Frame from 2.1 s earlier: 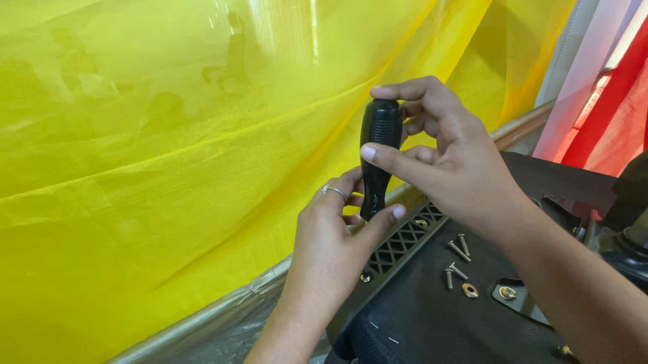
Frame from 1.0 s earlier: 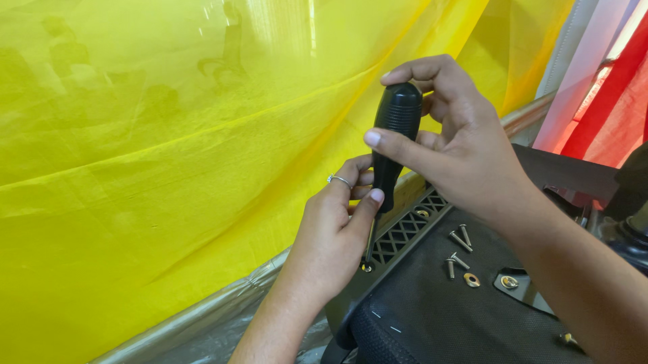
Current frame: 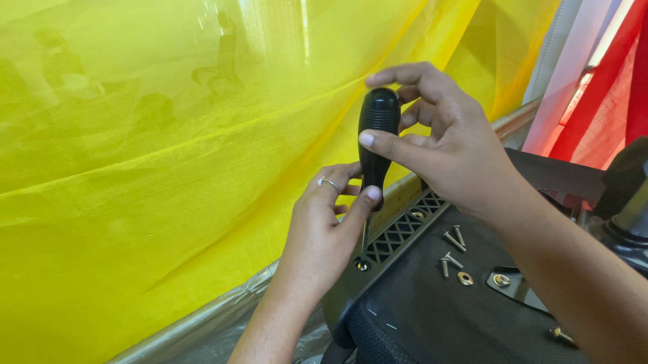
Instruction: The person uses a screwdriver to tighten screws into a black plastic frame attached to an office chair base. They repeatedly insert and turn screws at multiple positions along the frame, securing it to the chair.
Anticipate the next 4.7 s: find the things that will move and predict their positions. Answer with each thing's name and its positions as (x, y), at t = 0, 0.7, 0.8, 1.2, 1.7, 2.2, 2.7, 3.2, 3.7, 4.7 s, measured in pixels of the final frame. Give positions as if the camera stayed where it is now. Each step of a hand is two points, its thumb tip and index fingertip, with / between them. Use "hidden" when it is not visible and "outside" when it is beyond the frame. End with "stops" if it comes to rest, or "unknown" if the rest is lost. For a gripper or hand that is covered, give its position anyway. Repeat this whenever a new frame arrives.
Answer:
black-handled screwdriver: (377, 162) (373, 163) (370, 158) (377, 161) (373, 157) (371, 155) (372, 152) (380, 151) stops
left hand: (380, 189)/(368, 167) (385, 206)/(360, 179) (380, 203)/(358, 175) (390, 211)/(367, 181) (369, 199)/(364, 173) (378, 202)/(362, 169) (382, 196)/(361, 164) (393, 199)/(365, 160) (371, 199)/(363, 164) (375, 196)/(367, 163)
right hand: (372, 145)/(372, 91) (358, 149)/(363, 92) (375, 145)/(366, 92) (364, 145)/(371, 90) (376, 144)/(372, 77) (391, 125)/(374, 84) (365, 121)/(374, 76) (359, 126)/(380, 77) (367, 136)/(367, 77) (372, 133)/(371, 70)

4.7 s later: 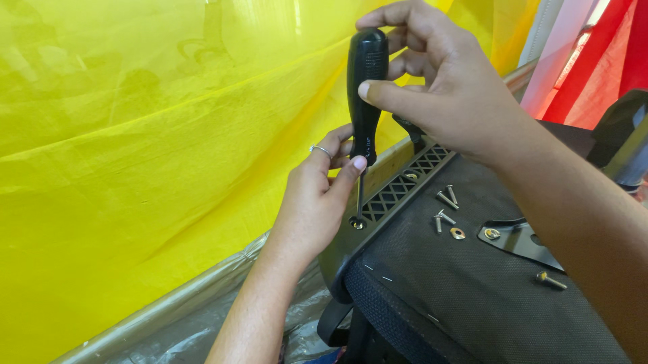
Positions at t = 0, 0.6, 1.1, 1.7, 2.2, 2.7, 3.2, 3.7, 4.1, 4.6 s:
left hand: (364, 159)/(356, 128) (368, 158)/(352, 124) (363, 158)/(351, 125) (367, 151)/(352, 130) (367, 157)/(351, 130) (377, 157)/(345, 136) (378, 161)/(352, 134) (367, 154)/(358, 134) (367, 157)/(348, 136) (364, 159)/(349, 141)
right hand: (359, 90)/(356, 21) (360, 91)/(361, 26) (364, 87)/(364, 30) (356, 85)/(352, 20) (364, 86)/(347, 31) (376, 83)/(352, 43) (356, 97)/(363, 40) (362, 90)/(374, 33) (365, 90)/(380, 30) (363, 90)/(369, 24)

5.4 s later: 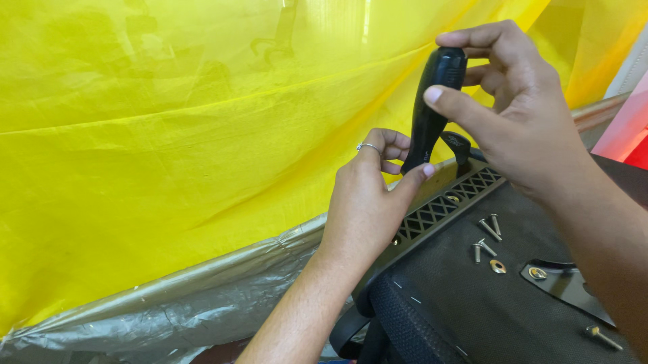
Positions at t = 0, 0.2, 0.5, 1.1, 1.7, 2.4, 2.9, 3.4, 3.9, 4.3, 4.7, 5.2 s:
black-handled screwdriver: (430, 120) (427, 120) (430, 120) (436, 121) (443, 118) (441, 114) (459, 107) (433, 132) (454, 119) (448, 114) (464, 113) (457, 116)
left hand: (431, 168)/(402, 147) (418, 166)/(408, 145) (432, 171)/(407, 147) (438, 167)/(419, 140) (420, 159)/(423, 138) (426, 160)/(426, 153) (426, 160)/(422, 148) (423, 172)/(426, 166) (429, 161)/(433, 155) (430, 161)/(432, 157) (430, 161)/(433, 156) (431, 162)/(438, 158)
right hand: (433, 101)/(449, 46) (436, 98)/(444, 45) (439, 100)/(445, 46) (465, 99)/(456, 51) (468, 83)/(447, 33) (456, 104)/(469, 42) (488, 107)/(502, 43) (480, 108)/(504, 44) (470, 113)/(499, 52) (468, 113)/(501, 49) (470, 111)/(509, 43) (465, 110)/(505, 42)

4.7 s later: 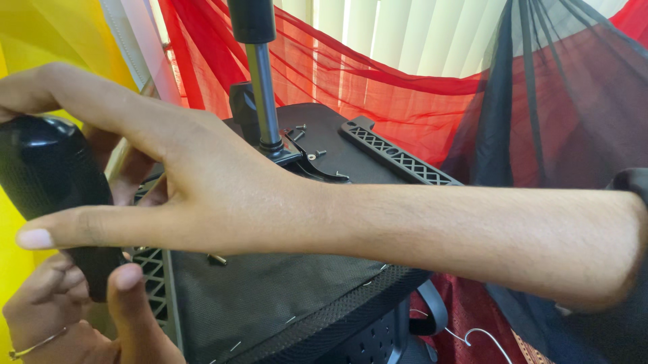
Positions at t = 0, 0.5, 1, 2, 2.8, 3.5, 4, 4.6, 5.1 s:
black-handled screwdriver: (69, 204) (63, 214) (56, 205) (53, 199) (34, 226) (49, 218) (50, 242) (48, 235) (46, 220)
left hand: (100, 277)/(100, 261) (102, 279)/(108, 257) (92, 276)/(96, 248) (98, 254)/(109, 225) (85, 266)/(96, 242) (85, 264)/(91, 241) (73, 260)/(80, 235) (71, 263)/(76, 238) (74, 264)/(78, 241)
right hand: (67, 204)/(12, 108) (59, 209)/(4, 109) (60, 210)/(15, 107) (67, 201)/(26, 90) (57, 224)/(22, 106) (44, 231)/(10, 99) (36, 286)/(6, 143) (50, 302)/(20, 155) (78, 262)/(53, 112)

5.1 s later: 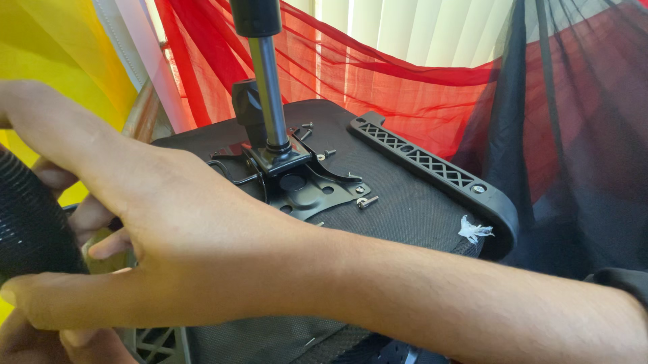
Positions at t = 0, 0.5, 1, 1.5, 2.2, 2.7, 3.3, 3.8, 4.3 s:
black-handled screwdriver: (32, 243) (29, 236) (15, 209) (67, 222) (74, 241) (27, 270) (73, 256) (91, 251) (85, 250)
left hand: (65, 286)/(73, 256) (70, 291)/(75, 260) (70, 301)/(69, 268) (126, 282)/(135, 254) (131, 292)/(119, 264) (106, 323)/(65, 287) (92, 327)/(82, 294) (125, 302)/(94, 274) (128, 300)/(96, 275)
right hand: (60, 295)/(34, 130) (28, 291)/outside (37, 272)/outside (20, 287)/outside outside outside (58, 274)/(16, 145) (70, 266)/(29, 145) (48, 274)/(15, 144)

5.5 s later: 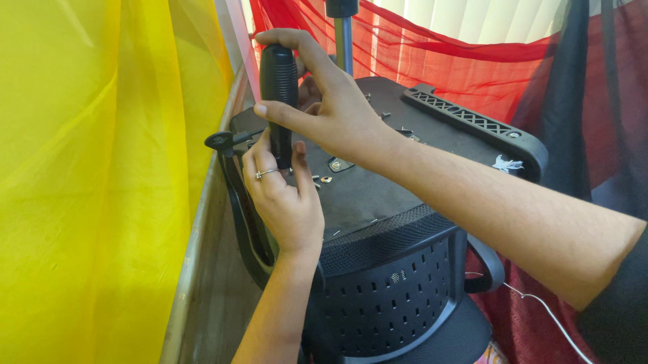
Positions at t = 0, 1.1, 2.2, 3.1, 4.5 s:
black-handled screwdriver: (279, 109) (273, 110) (287, 104) (293, 106) (282, 109)
left hand: (300, 144)/(271, 126) (293, 150)/(264, 142) (283, 147)/(281, 143) (285, 149)/(293, 140) (292, 153)/(284, 141)
right hand: (263, 116)/(265, 43) (275, 109)/(268, 40) (291, 92)/(280, 39) (280, 102)/(277, 53) (287, 81)/(261, 42)

